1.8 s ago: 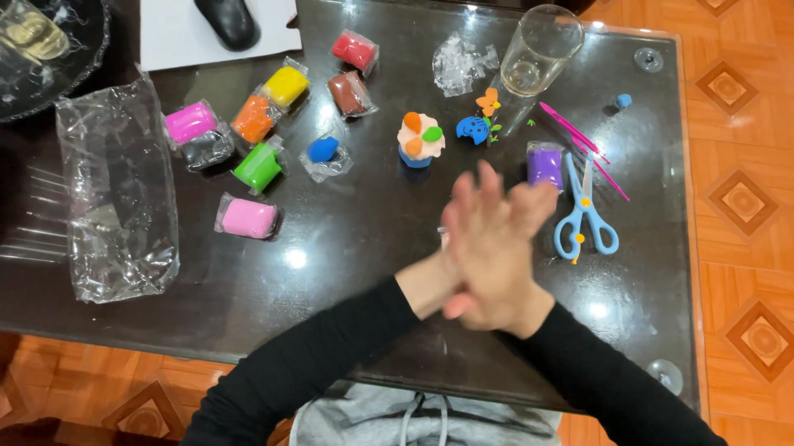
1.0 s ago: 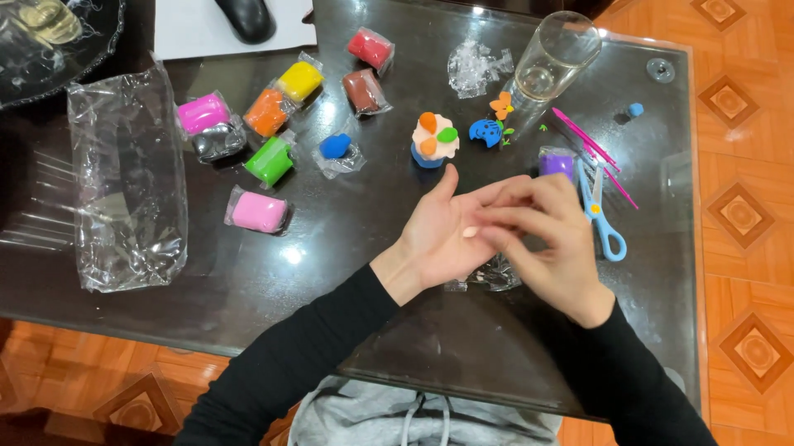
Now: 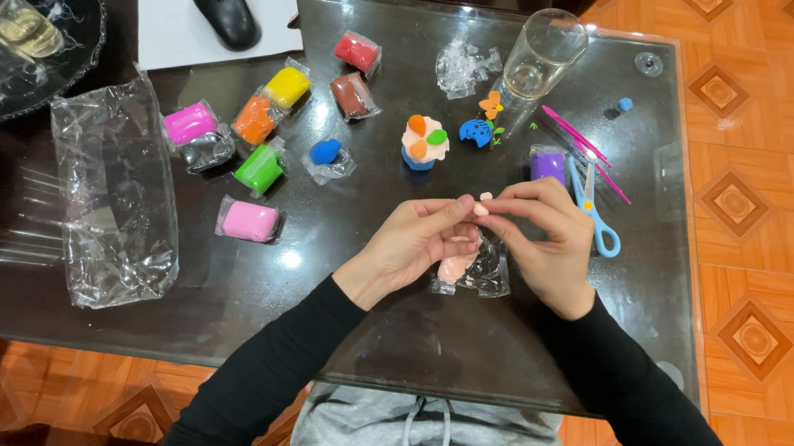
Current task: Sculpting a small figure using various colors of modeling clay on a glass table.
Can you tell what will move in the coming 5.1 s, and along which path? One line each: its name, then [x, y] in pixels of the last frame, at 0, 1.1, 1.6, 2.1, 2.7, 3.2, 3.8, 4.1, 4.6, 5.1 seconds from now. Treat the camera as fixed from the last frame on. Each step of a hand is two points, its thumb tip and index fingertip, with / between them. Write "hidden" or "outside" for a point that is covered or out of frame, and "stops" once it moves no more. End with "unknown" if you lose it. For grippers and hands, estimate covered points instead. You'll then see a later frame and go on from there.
small peach clay oval: [480, 209] [430, 174] stops
small peach clay bead: [486, 196] hidden hidden [482, 206] [478, 225] [506, 228] [503, 237] [501, 241] [499, 248] [527, 242]
peach clay in clear wrapper: [468, 268] [468, 268] [468, 268] [468, 268] [468, 268] [481, 259] [481, 262] [485, 263] [484, 261] [490, 265]
left hand: [470, 203]/[482, 212] [405, 169]/[396, 150] [405, 168]/[397, 151] [417, 194]/[418, 193] [473, 224]/[479, 235] [468, 242]/[468, 217] [472, 258]/[468, 236] [474, 261]/[474, 244] stops
right hand: [476, 217]/[486, 205] [435, 178]/[437, 171] [443, 180]/[450, 163] [487, 199]/[486, 198] [474, 230]/[471, 213] [502, 236]/[498, 220] [483, 244]/[479, 242] [485, 246]/[490, 253] [497, 255]/[492, 251] [521, 253]/[517, 247]

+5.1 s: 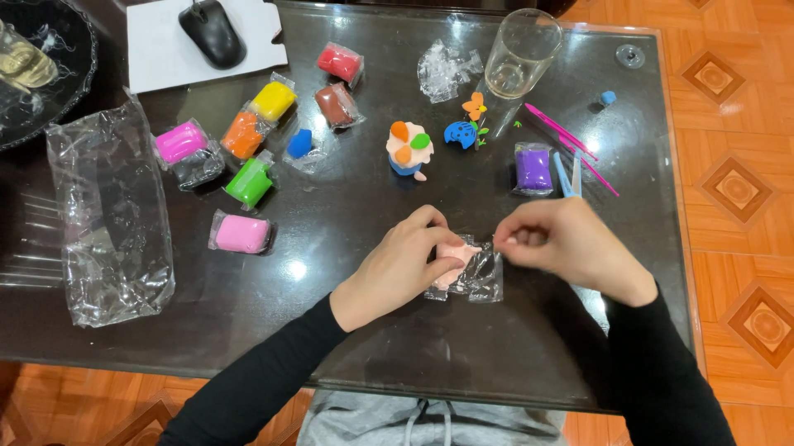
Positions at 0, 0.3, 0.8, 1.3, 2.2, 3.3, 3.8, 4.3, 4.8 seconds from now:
small peach clay bead: [511, 240] [485, 226] [489, 215] hidden hidden hidden hidden hidden hidden
peach clay in clear wrapper: [464, 265] [476, 272] [476, 272] [476, 272] [476, 272] hidden [481, 263] stops
left hand: [460, 263]/[457, 245] [476, 220]/[483, 208] [485, 213]/[487, 201] [507, 233]/[517, 214] [510, 196]/[545, 174] [469, 180]/[520, 171] [474, 232]/[474, 225] [476, 242]/[476, 235] [473, 243]/[472, 236]
right hand: [506, 252]/[502, 245] [491, 230]/[493, 224] [487, 219]/[500, 199] [510, 229]/[488, 160] [517, 248]/[503, 191] [465, 290]/[473, 195] [500, 243]/[499, 233] [493, 244]/[489, 240] [490, 243]/[497, 248]

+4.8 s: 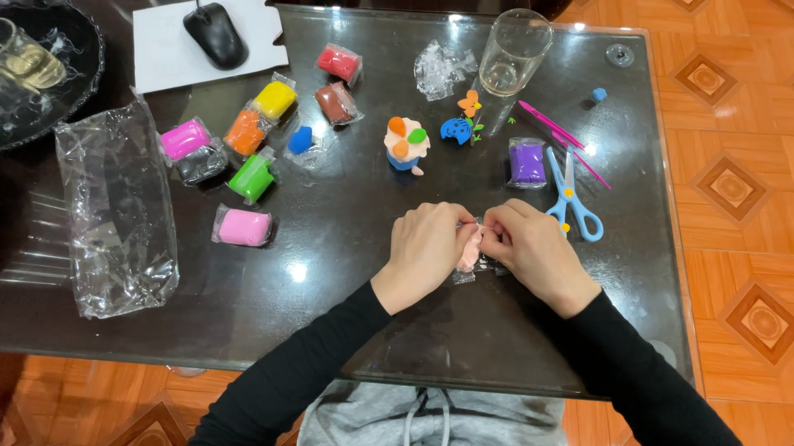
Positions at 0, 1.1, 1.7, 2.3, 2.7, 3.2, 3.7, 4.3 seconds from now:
small peach clay bead: hidden hidden [500, 187] [497, 194] hidden hidden hidden [466, 234]
peach clay in clear wrapper: [473, 249] [483, 215] [472, 226] stops
left hand: [469, 230]/[468, 224] [468, 162]/[499, 183] [469, 165]/[493, 163] [494, 188]/[500, 180] [473, 145]/[539, 157] [475, 247]/[507, 161] [431, 180]/[487, 142] [437, 156]/[522, 158]
right hand: [486, 233]/[493, 237] [502, 213]/[501, 206] [501, 191]/[503, 180] [482, 202]/[496, 179] [503, 210]/[503, 157] [511, 226]/[529, 115] [511, 184]/[499, 79] [468, 234]/[472, 220]

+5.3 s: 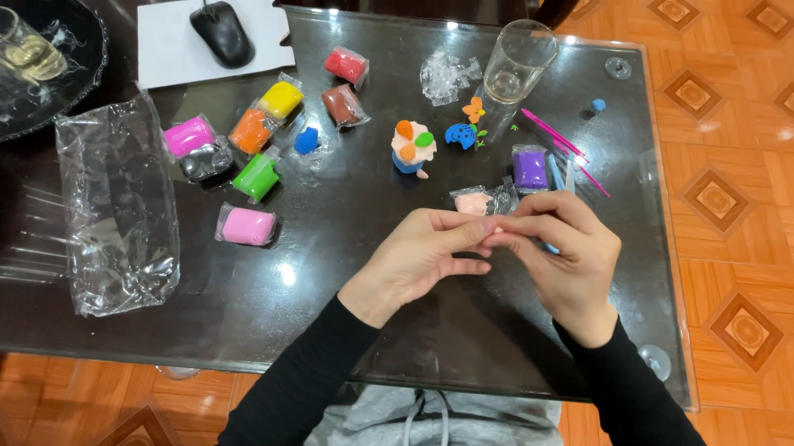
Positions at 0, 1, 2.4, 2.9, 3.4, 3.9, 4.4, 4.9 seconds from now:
small peach clay bead: [499, 229] [449, 179] [429, 167] stops
peach clay in clear wrapper: [480, 202] [480, 202] [476, 209] [496, 232] [508, 216] [506, 212] [492, 224] [488, 230]
left hand: [490, 224]/[504, 226] [396, 197]/[392, 184] [395, 180]/[395, 178] [478, 212]/[462, 193] [480, 194]/[489, 194] [474, 190]/[486, 189] [477, 199]/[479, 201] [484, 206]/[486, 204]
right hand: [495, 226]/[500, 220] [454, 185]/[454, 171] [485, 188]/[482, 178] [498, 198]/[497, 194] [517, 186]/[505, 198] [521, 183]/[517, 173] [493, 221]/[492, 197] [490, 226]/[490, 217]

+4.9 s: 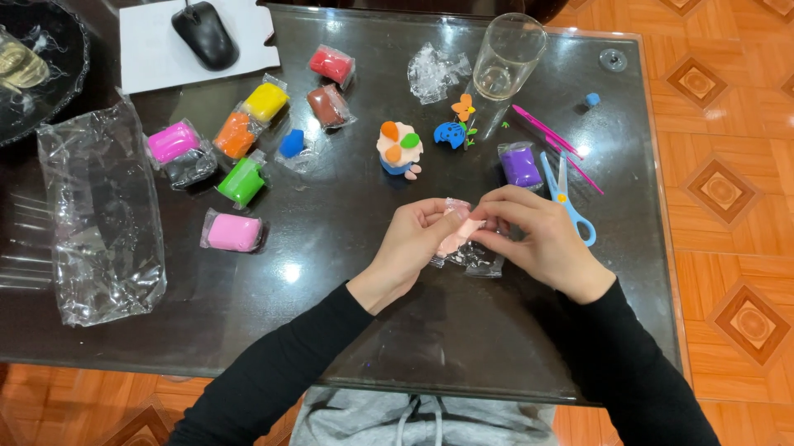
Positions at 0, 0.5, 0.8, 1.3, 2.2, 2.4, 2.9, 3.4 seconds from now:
peach clay in clear wrapper: [468, 237] [464, 235] [466, 233] [464, 227] [454, 233] [465, 237] [472, 261] [472, 261]
small peach clay scrap: hidden hidden [489, 216] [507, 193] [505, 200] [497, 192] [468, 213] [482, 223]
left hand: [468, 210]/[471, 207] [474, 217]/[473, 208] [468, 210]/[471, 202] [462, 199]/[468, 199] [461, 215]/[455, 205] [457, 219]/[450, 195] [471, 213]/[478, 214] [476, 218]/[483, 224]
right hand: [474, 230]/[474, 221] [477, 219]/[476, 223] [479, 215]/[485, 217] [497, 198]/[501, 191] [499, 203]/[488, 196] [493, 199]/[495, 181] [466, 224]/[469, 203] [470, 228]/[473, 211]

